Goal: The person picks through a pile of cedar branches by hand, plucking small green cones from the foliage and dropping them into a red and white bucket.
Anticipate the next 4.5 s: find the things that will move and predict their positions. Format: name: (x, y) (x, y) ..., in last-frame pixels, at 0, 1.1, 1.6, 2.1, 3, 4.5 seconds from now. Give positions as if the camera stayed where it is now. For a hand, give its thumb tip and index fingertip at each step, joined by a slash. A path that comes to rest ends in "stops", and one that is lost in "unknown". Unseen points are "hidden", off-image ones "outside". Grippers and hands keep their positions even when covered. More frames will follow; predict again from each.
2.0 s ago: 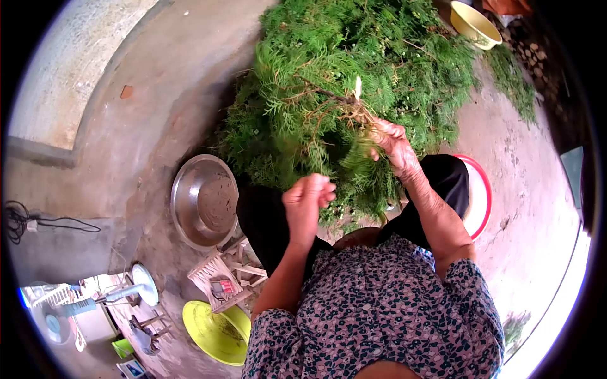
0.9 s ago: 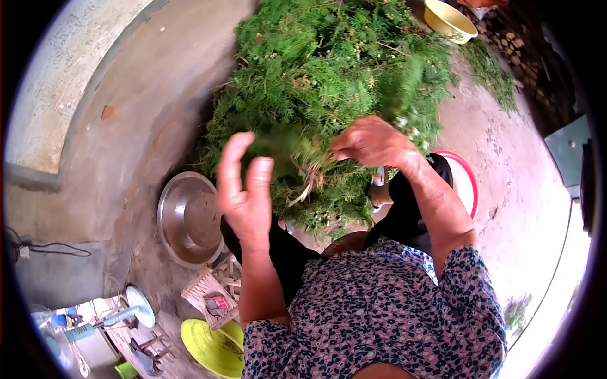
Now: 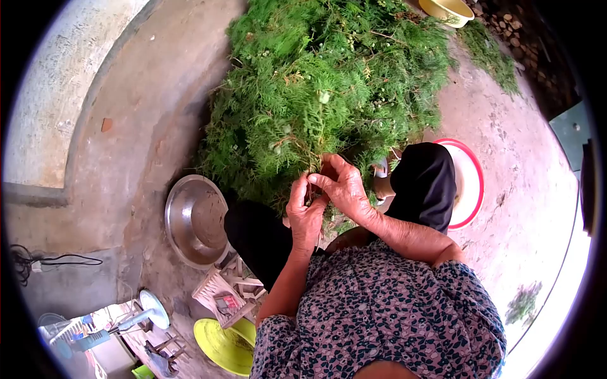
forked cedar branch: (303, 128) (307, 153) (309, 166) (310, 172) (308, 183) (315, 201)
left hand: (326, 192)/(310, 172) (325, 182)/(320, 176) (328, 192)/(316, 181) (337, 197)/(328, 193) (333, 213)/(321, 198) (316, 213)/(318, 201)
right hand: (314, 178)/(321, 158) (346, 149)/(349, 133) (353, 158)/(353, 149) (389, 122)/(386, 122) (334, 180)/(330, 164) (338, 183)/(338, 174)

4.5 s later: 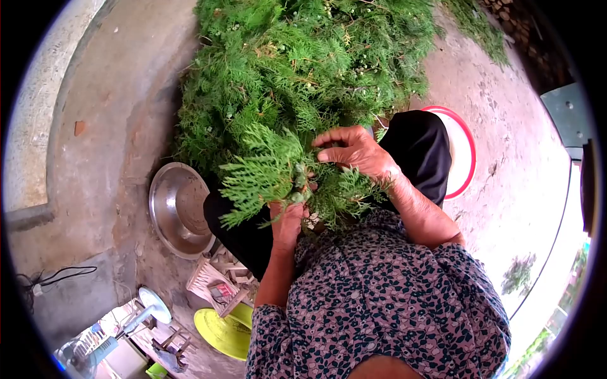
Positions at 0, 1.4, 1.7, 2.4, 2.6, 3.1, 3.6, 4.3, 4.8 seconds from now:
forked cedar branch: (296, 180) (301, 189) (297, 191) (270, 207) (259, 211) (257, 212) (254, 213) (248, 214) (217, 201)
handful of green cones: hidden hidden hidden hidden hidden hidden (349, 152) (339, 142) (316, 173)
left hand: (297, 192)/(300, 179) (297, 211)/(298, 184) (288, 209)/(292, 185) (245, 224)/(257, 201) (231, 229)/(243, 205) (230, 226)/(241, 206) (225, 227)/(233, 205) (223, 227)/(237, 211) (212, 218)/(222, 201)
right hand: (319, 159)/(318, 148) (314, 161)/(315, 154) (316, 151)/(309, 148) (351, 94)/(340, 90) (319, 160)/(302, 164) (310, 185)/(301, 172) (327, 129)/(322, 124) (321, 123)/(313, 128) (298, 139)/(280, 151)

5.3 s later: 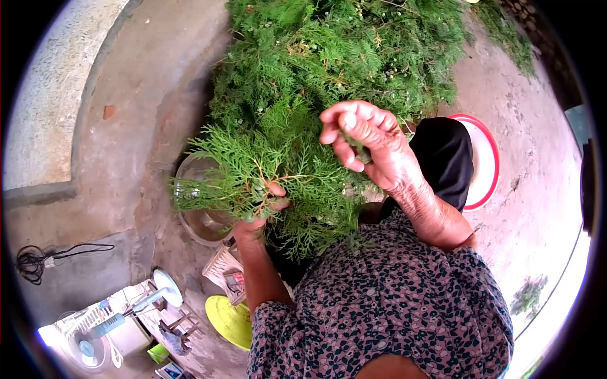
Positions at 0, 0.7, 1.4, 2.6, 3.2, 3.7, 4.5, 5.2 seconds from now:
forked cedar branch: (270, 185) (276, 190) (284, 162) (297, 143) (304, 139) (304, 146) (301, 149) (307, 152)
handful of green cones: (358, 150) (368, 131) (374, 118) (346, 148) hidden hidden hidden hidden
handful of green cones: hidden hidden hidden hidden hidden hidden (342, 153) (383, 117)
left hand: (266, 206)/(267, 188) (253, 203)/(276, 185) (295, 188)/(289, 168) (322, 150)/(317, 143) (319, 155)/(312, 145) (325, 153)/(320, 149) (318, 153)/(312, 148) (326, 163)/(315, 162)
right hand: (348, 116)/(327, 121) (305, 166)/(304, 160) (375, 95)/(368, 101) (347, 125)/(342, 136) (466, 160)/(460, 158) (483, 148)/(477, 144) (344, 141)/(338, 134) (393, 104)/(381, 106)

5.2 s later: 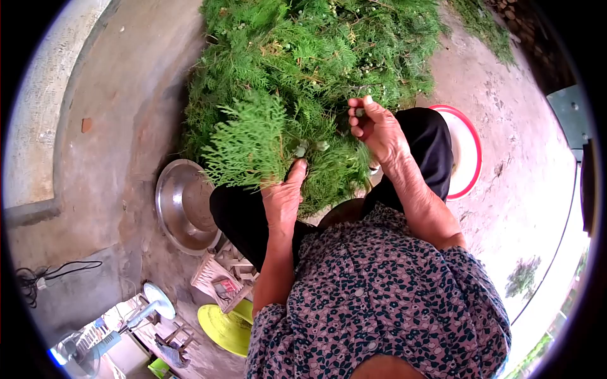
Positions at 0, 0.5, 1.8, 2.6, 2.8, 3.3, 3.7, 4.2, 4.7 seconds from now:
forked cedar branch: (283, 153) (285, 156) (285, 161) (284, 160) (284, 161) (235, 146) (215, 152) (202, 148) (218, 131)
handful of green cones: (359, 112) hidden hidden hidden (353, 112) (449, 96) hidden hidden hidden
left hand: (303, 164)/(292, 164) (306, 165)/(297, 161) (313, 175)/(307, 170) (314, 173)/(308, 171) (308, 173)/(302, 171) (228, 155)/(235, 151) (148, 173)/(160, 162) (134, 154)/(141, 158) (160, 174)/(163, 160)
right hand: (369, 98)/(357, 102) (329, 141)/(324, 131) (317, 162)/(309, 148) (314, 173)/(309, 159) (347, 118)/(342, 114) (454, 89)/(441, 82) (445, 160)/(447, 159) (464, 124)/(458, 117) (309, 130)/(282, 138)

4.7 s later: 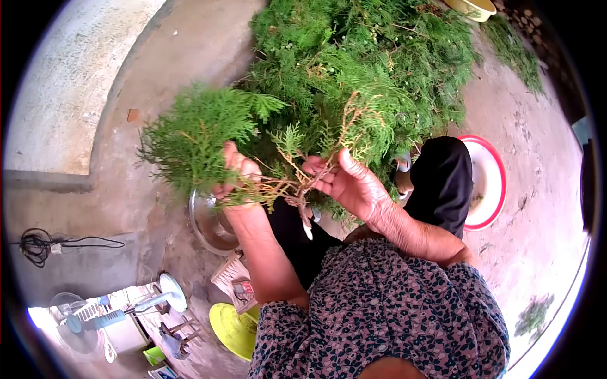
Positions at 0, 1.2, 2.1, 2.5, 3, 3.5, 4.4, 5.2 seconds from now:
forked cedar branch: (270, 142) (345, 122) (333, 161) (338, 162) (348, 167) (348, 167) (321, 114) (334, 134)
handful of green cones: hidden hidden hidden (243, 182) hidden hidden (250, 204) (331, 188)
left hand: (216, 169)/(218, 159) (284, 193)/(283, 195) (288, 163)/(286, 158) (224, 176)/(238, 173) (313, 163)/(311, 159) (318, 171)/(311, 163) (234, 196)/(246, 193) (327, 160)/(336, 164)
right hand: (347, 150)/(323, 155) (372, 169)/(371, 156) (377, 181)/(371, 177) (394, 177)/(385, 164) (390, 171)/(380, 166) (384, 179)/(385, 169) (375, 139)/(369, 122) (370, 124)/(365, 125)

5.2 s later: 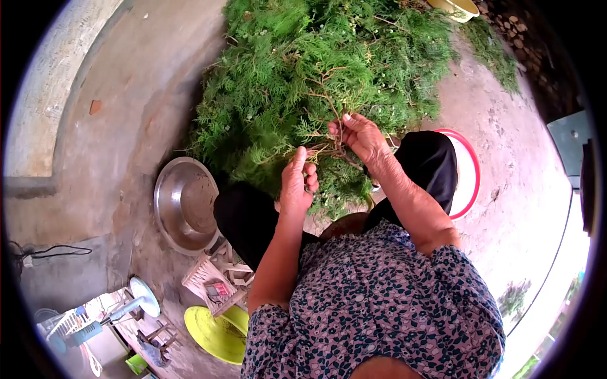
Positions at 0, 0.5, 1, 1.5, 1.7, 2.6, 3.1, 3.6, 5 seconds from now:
forked cedar branch: (308, 123) (317, 124) (329, 107) (404, 112) (509, 121) (519, 296) stops
handful of green cones: (306, 180) (295, 186) (285, 192) (286, 185) (286, 181) (396, 173) (442, 170) hidden hidden
left hand: (302, 150)/(311, 155) (321, 152)/(324, 163) (272, 166)/(274, 173) (281, 167)/(288, 167) (279, 155)/(289, 156) (361, 155)/(369, 140) (286, 157)/(289, 149) (206, 179)/(219, 159) (213, 180)/(225, 160)
right hand: (348, 114)/(342, 115) (349, 146)/(350, 149) (357, 156)/(358, 144) (429, 135)/(427, 136) (510, 173)/(509, 172) (370, 148)/(347, 156) (446, 159)/(441, 160) (429, 148)/(429, 151) (389, 36)/(393, 32)

